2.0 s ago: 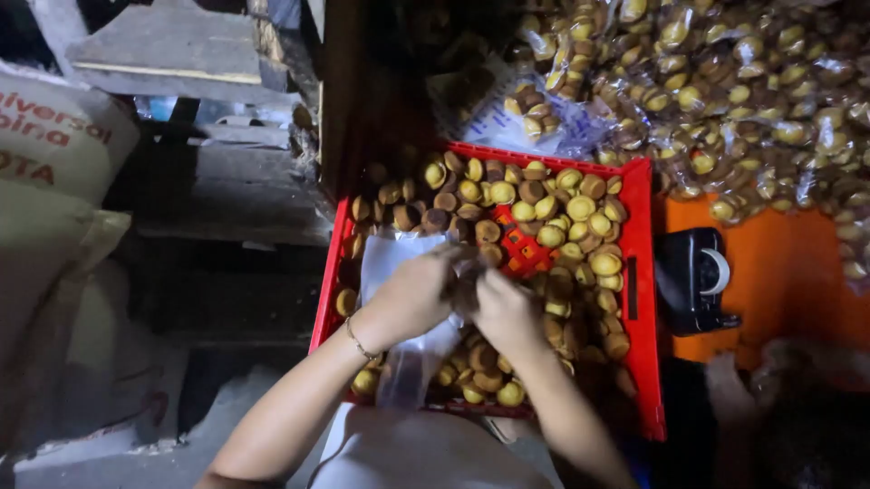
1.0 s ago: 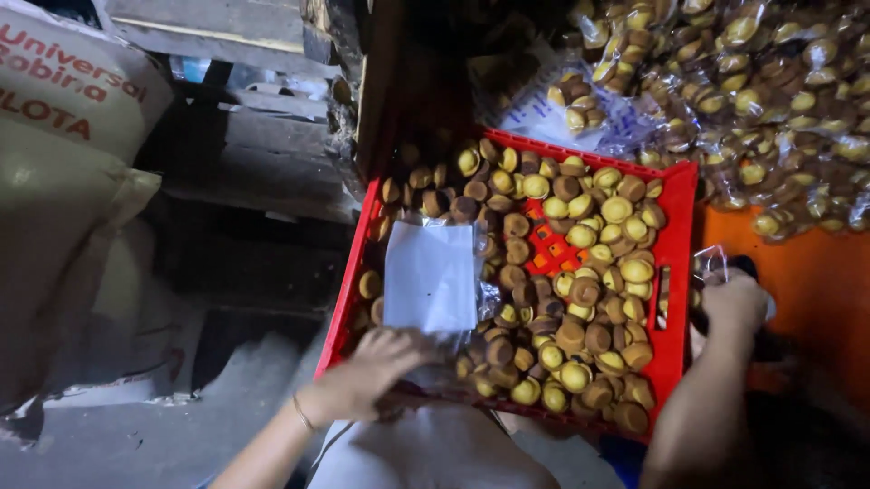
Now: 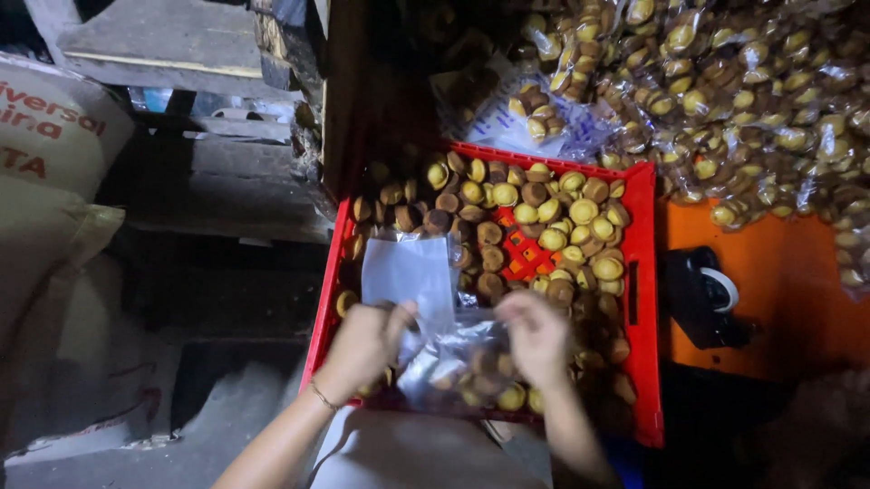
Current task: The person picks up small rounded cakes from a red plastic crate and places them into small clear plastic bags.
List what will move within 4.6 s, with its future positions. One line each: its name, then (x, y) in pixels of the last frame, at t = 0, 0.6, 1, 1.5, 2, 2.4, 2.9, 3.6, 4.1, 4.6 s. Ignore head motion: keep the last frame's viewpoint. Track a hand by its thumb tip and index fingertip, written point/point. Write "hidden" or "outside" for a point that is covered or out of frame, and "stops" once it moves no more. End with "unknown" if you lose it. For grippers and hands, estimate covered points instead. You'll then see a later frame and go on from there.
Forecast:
clear plastic bag: (455, 359) (420, 361) (416, 356) (418, 352) (440, 340) (420, 293) (407, 251) (428, 242) (459, 282) (681, 299)
handful of small round cakes: hidden (542, 161) (500, 183) (494, 193) (462, 143) (422, 253) (389, 251) (418, 249) hidden hidden
left hand: (421, 307)/(411, 337) (378, 339)/(409, 319) (366, 330)/(397, 306) (372, 326)/(399, 302) (398, 302)/(417, 284) (424, 264)/(435, 240) (392, 258)/(400, 224) (414, 257)/(419, 218) (452, 274)/(450, 262) (381, 331)/(394, 324)
right hand: (505, 306)/(497, 306) (531, 171)/(541, 148) (504, 200)/(493, 181) (506, 214)/(483, 189) (443, 163)/(480, 117) (430, 269)/(419, 238) (433, 161)/(431, 151) (471, 188)/(482, 173) (465, 283)/(472, 262) (698, 288)/(699, 291)

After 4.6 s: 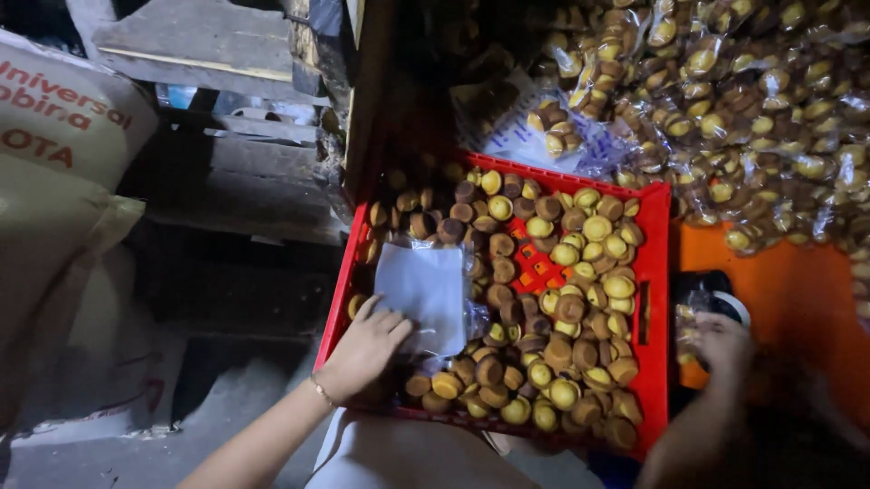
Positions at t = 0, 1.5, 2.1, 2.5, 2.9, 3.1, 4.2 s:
clear plastic bag: hidden (434, 331) (432, 336) (427, 333) (420, 337) (417, 334) (447, 316)
handful of small round cakes: hidden (571, 214) (542, 222) (509, 198) (500, 203) (515, 189) hidden
left hand: (392, 340)/(406, 334) (396, 305)/(413, 294) (387, 324)/(404, 312) (388, 327)/(402, 319) (388, 325)/(404, 318) (387, 325)/(405, 318) (454, 313)/(470, 284)
right hand: (712, 316)/(712, 319) (559, 221)/(570, 207) (527, 236)/(541, 215) (502, 210)/(511, 186) (509, 224)/(490, 195) (500, 210)/(514, 171) (458, 305)/(447, 294)

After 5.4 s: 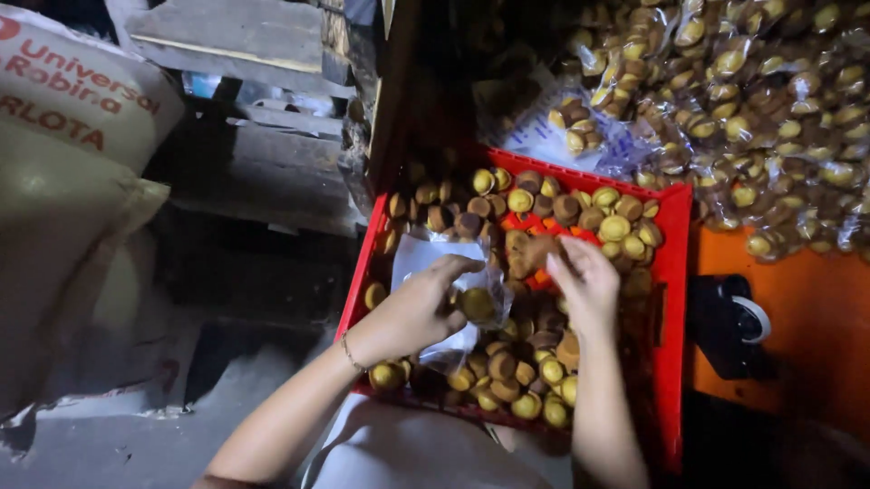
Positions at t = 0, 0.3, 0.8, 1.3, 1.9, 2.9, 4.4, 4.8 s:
clear plastic bag: (478, 299) (506, 325) (716, 346) (722, 309) hidden hidden hidden hidden
clear plastic bag: hidden hidden hidden (506, 326) (474, 335) (451, 326) (551, 294) (553, 304)
handful of small round cakes: hidden hidden hidden hidden (572, 306) (550, 252) (491, 294) hidden
left hand: (459, 318)/(480, 269) (487, 311)/(499, 302) (422, 353)/(434, 350) (450, 332)/(466, 326) (413, 330)/(426, 318) (409, 330)/(430, 330) (488, 314)/(506, 275) (500, 332)/(525, 296)
right hand: (534, 268)/(544, 249) (502, 330)/(504, 308) (731, 346)/(736, 334) (484, 332)/(486, 328) (569, 319)/(580, 312) (529, 261)/(559, 234) (580, 299)/(595, 291) (566, 284)/(570, 272)

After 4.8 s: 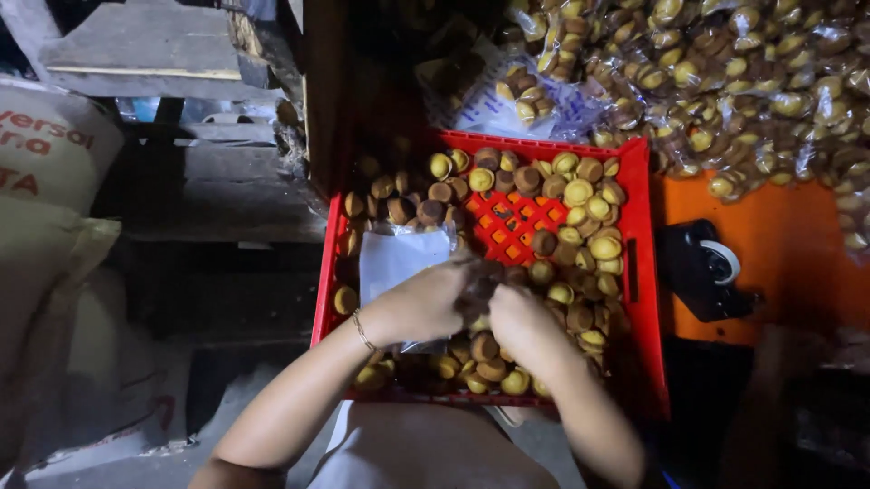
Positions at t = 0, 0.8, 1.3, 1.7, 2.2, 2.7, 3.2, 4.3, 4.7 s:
clear plastic bag: (478, 292) (479, 289) (686, 276) (650, 287) (650, 287) (650, 287) (650, 287) hidden hidden
clear plastic bag: hidden hidden hidden (409, 362) (388, 366) (395, 366) (405, 363) (445, 343) (431, 332)
handful of small round cakes: hidden hidden hidden hidden hidden hidden hidden (637, 185) (568, 168)
left hand: (465, 320)/(487, 279) (472, 287)/(479, 278) (389, 344)/(398, 331) (386, 361)/(403, 354) (393, 361)/(398, 340) (397, 351)/(402, 343) (401, 354)/(407, 333) (397, 334)/(419, 315) (391, 334)/(409, 321)
right hand: (530, 259)/(532, 246) (499, 314)/(505, 288) (694, 270)/(719, 274) (443, 338)/(424, 306) (420, 375)/(393, 332) (408, 360)/(401, 335) (413, 356)/(417, 330) (622, 191)/(637, 180) (567, 181)/(571, 160)

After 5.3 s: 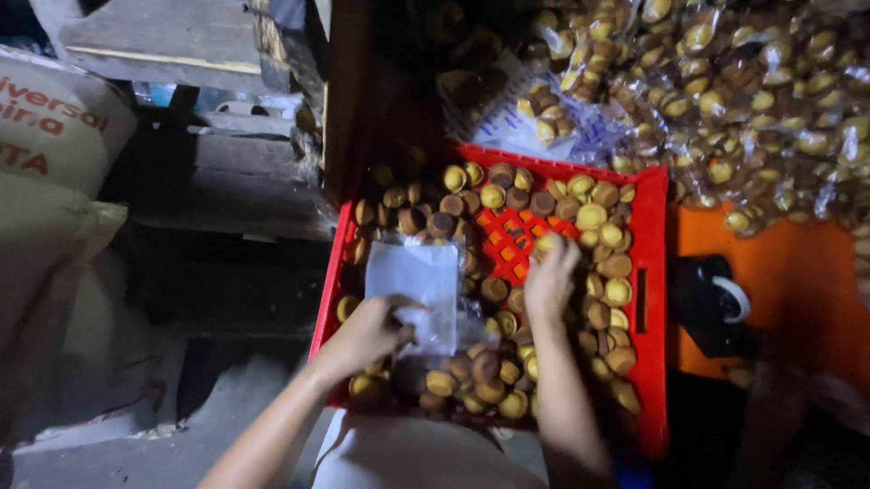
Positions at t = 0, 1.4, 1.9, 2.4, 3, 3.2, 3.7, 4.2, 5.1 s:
clear plastic bag: (442, 346) (502, 348) (497, 325) (727, 339) (711, 308) (711, 308) hidden hidden hidden
clear plastic bag: hidden hidden hidden hidden (433, 380) (459, 391) (422, 371) (418, 370) (454, 365)
handful of small round cakes: (548, 247) (485, 337) hidden hidden hidden hidden hidden hidden hidden
handful of small round cakes: hidden hidden hidden hidden hidden hidden (554, 339) (571, 293) (496, 338)
left hand: (416, 331)/(427, 311) (480, 343)/(494, 307) (490, 335)/(513, 301) (380, 364)/(403, 353) (451, 343)/(443, 342) (438, 358)/(421, 369) (401, 331)/(417, 321) (388, 336)/(402, 323) (455, 364)/(470, 317)
right hand: (534, 264)/(556, 235) (540, 302)/(554, 289) (496, 318)/(493, 302) (751, 331)/(749, 324) (446, 366)/(451, 344) (497, 376)/(496, 375) (544, 346)/(563, 330) (546, 302)/(566, 279) (451, 346)/(441, 307)

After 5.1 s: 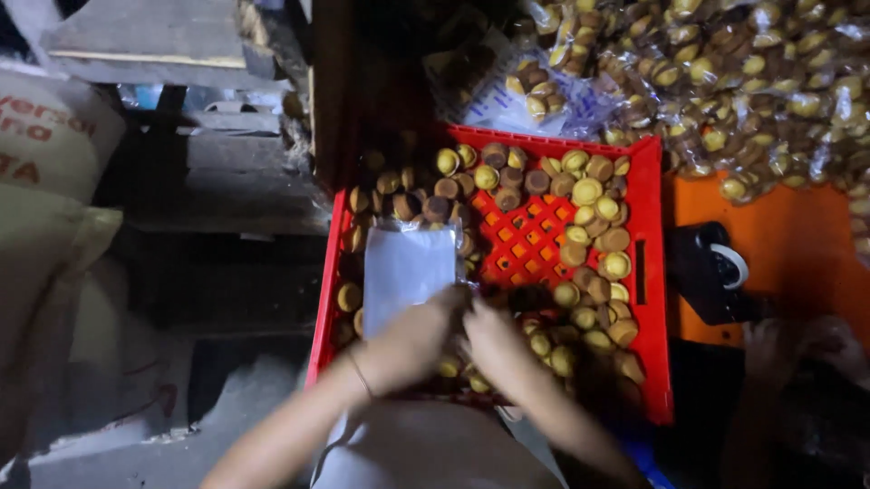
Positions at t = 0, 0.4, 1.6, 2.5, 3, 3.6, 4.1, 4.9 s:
clear plastic bag: (455, 346) (450, 342) (481, 341) (696, 260) (696, 260) (696, 260) (696, 260) hidden
clear plastic bag: hidden hidden hidden (404, 322) (429, 321) (429, 340) (414, 333) (430, 295)
handful of small round cakes: (495, 316) (443, 349) hidden hidden hidden hidden hidden hidden
handful of small round cakes: hidden hidden hidden hidden (596, 210) (583, 186) (581, 193) (436, 290)
left hand: (456, 344)/(469, 297) (425, 359)/(455, 308) (446, 333)/(469, 314) (395, 300)/(399, 291) (391, 300)/(407, 285) (385, 315)/(403, 302) (385, 318)/(396, 310) (427, 308)/(441, 270)
right hand: (452, 330)/(440, 291) (517, 316)/(511, 298) (518, 330)/(513, 325) (403, 302)/(408, 292) (579, 215)/(604, 185) (572, 201)/(583, 176) (578, 218)/(572, 181) (443, 311)/(439, 278)

